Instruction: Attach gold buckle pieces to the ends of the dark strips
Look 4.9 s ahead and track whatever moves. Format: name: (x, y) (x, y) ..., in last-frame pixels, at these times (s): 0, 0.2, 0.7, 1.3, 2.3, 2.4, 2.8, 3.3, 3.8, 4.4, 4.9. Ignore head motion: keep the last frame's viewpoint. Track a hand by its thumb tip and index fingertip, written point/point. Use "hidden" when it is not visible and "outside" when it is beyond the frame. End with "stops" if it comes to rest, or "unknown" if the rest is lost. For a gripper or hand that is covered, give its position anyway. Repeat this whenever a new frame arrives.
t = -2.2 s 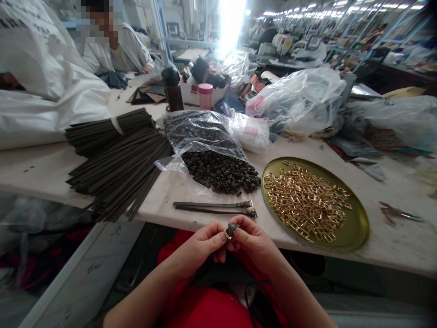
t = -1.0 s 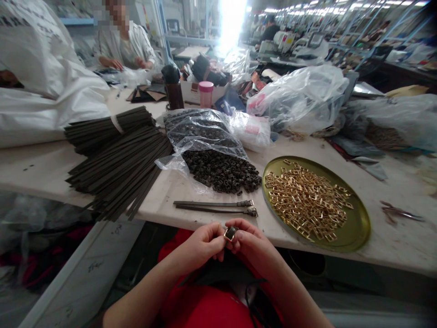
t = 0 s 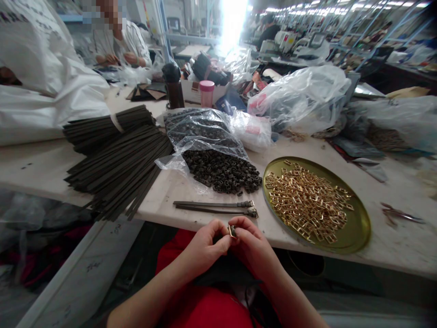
dark strip with gold buckle: (232, 232) (227, 228) (227, 233) (229, 233) (225, 213) (225, 213) (224, 215) (223, 216) (224, 218) (226, 223) (225, 227)
small dark loop: hidden hidden hidden hidden hidden hidden (230, 212) (227, 213) (226, 216) (227, 222) hidden
left hand: (229, 239)/(228, 241) (222, 235)/(221, 237) (224, 239)/(223, 242) (229, 229)/(227, 234) (226, 213)/(226, 213) (225, 214)/(225, 214) (224, 217)/(228, 218) (224, 218)/(225, 223) (223, 221)/(226, 227) (224, 226)/(228, 232) (223, 228)/(229, 224)
right hand: (234, 232)/(231, 224) (230, 234)/(227, 224) (235, 233)/(229, 230) (233, 227)/(229, 235) (241, 192)/(239, 193) (241, 192)/(239, 194) (233, 211)/(233, 210) (230, 215)/(230, 208) (229, 213)/(224, 211) (231, 218)/(230, 223) (229, 223)/(229, 223)

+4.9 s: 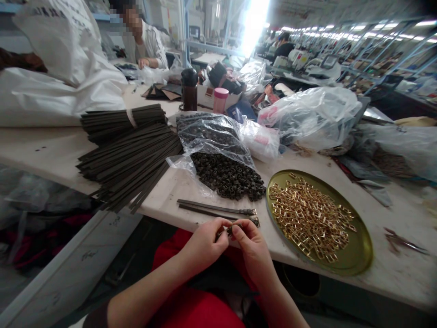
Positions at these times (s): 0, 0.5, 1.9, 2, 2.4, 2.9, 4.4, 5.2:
dark strip with gold buckle: (229, 231) (229, 231) (229, 244) (228, 243) (228, 248) (231, 255) (227, 259) (231, 261)
left hand: (227, 232)/(232, 229) (227, 227)/(227, 220) (225, 251)/(228, 243) (225, 248)/(227, 244) (226, 250)/(225, 249) (228, 258)/(228, 254) (228, 258)/(226, 253) (230, 266)/(225, 279)
right hand: (233, 227)/(233, 228) (233, 230)/(232, 224) (236, 240)/(234, 240) (235, 240)/(234, 241) (234, 247)/(230, 247) (237, 254)/(233, 254) (234, 258)/(231, 258) (235, 264)/(227, 256)

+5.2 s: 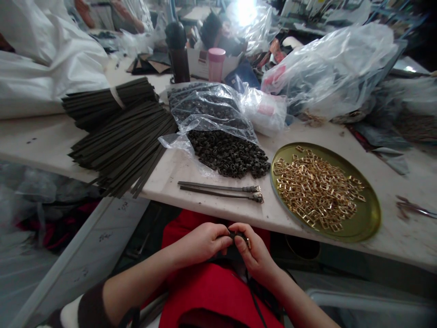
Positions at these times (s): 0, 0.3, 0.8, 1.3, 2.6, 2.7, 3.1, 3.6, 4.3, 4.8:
dark strip with gold buckle: (233, 236) (231, 232) (229, 232) (224, 234) (231, 242) (231, 243) (229, 244) (230, 247) (228, 188) (219, 188)
left hand: (232, 241)/(228, 251) (227, 236)/(227, 244) (226, 235)/(224, 244) (226, 236)/(224, 243) (236, 244)/(228, 253) (236, 243)/(226, 253) (230, 244)/(224, 257) (235, 247)/(231, 259) (217, 191)/(225, 187) (160, 157)/(152, 152)
right hand: (237, 238)/(230, 231) (250, 228)/(234, 226) (242, 233)/(235, 228) (240, 231)/(237, 234) (227, 252)/(227, 242) (227, 251)/(227, 243) (232, 251)/(229, 244) (229, 259)/(229, 247) (256, 194)/(263, 179) (270, 198)/(277, 187)

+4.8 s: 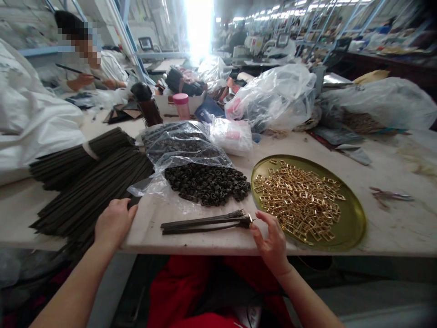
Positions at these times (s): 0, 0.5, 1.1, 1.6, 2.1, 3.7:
plain dark strip: (131, 200) (116, 209) (199, 285) (202, 286) (197, 307) (201, 279)
left hand: (137, 206)/(129, 202) (119, 228)/(119, 216) (217, 262)/(225, 266) (220, 260)/(230, 260) (220, 274)/(227, 279) (216, 260)/(215, 264)
right hand: (254, 225)/(257, 212) (256, 237)/(254, 224) (230, 229)/(224, 230) (230, 230)/(229, 238) (229, 244)/(237, 265) (228, 236)/(234, 248)

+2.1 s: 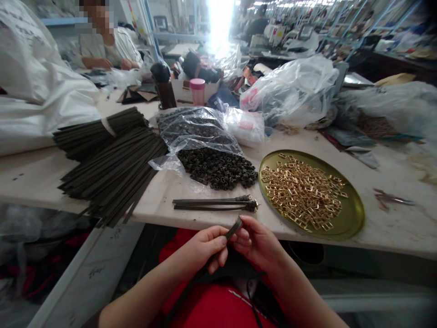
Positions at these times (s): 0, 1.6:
plain dark strip: (210, 260) (213, 241)
left hand: (231, 237)/(236, 243) (229, 226)/(226, 230)
right hand: (240, 216)/(246, 233) (239, 210)/(242, 221)

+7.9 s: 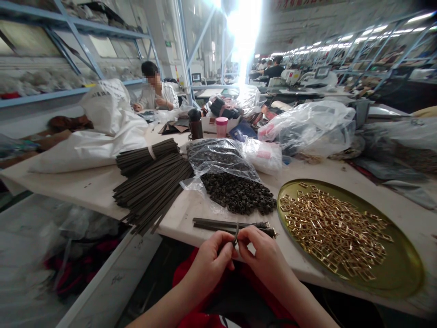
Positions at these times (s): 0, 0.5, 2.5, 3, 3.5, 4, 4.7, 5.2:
plain dark strip: (234, 243) (231, 238) (218, 230) (239, 238) (235, 224) (231, 234) (239, 228) (241, 237)
left hand: (233, 243)/(237, 244) (229, 237)/(232, 243) (220, 239)/(222, 242) (238, 241)/(241, 251) (236, 227)/(239, 233) (233, 236)/(238, 235) (235, 230)/(242, 230) (240, 243)/(251, 249)
right hand: (243, 241)/(239, 244) (237, 244)/(235, 250) (228, 271)/(232, 284) (243, 233)/(243, 242) (268, 208)/(268, 212) (264, 210)/(263, 211) (252, 226)/(249, 222) (255, 228)/(252, 228)

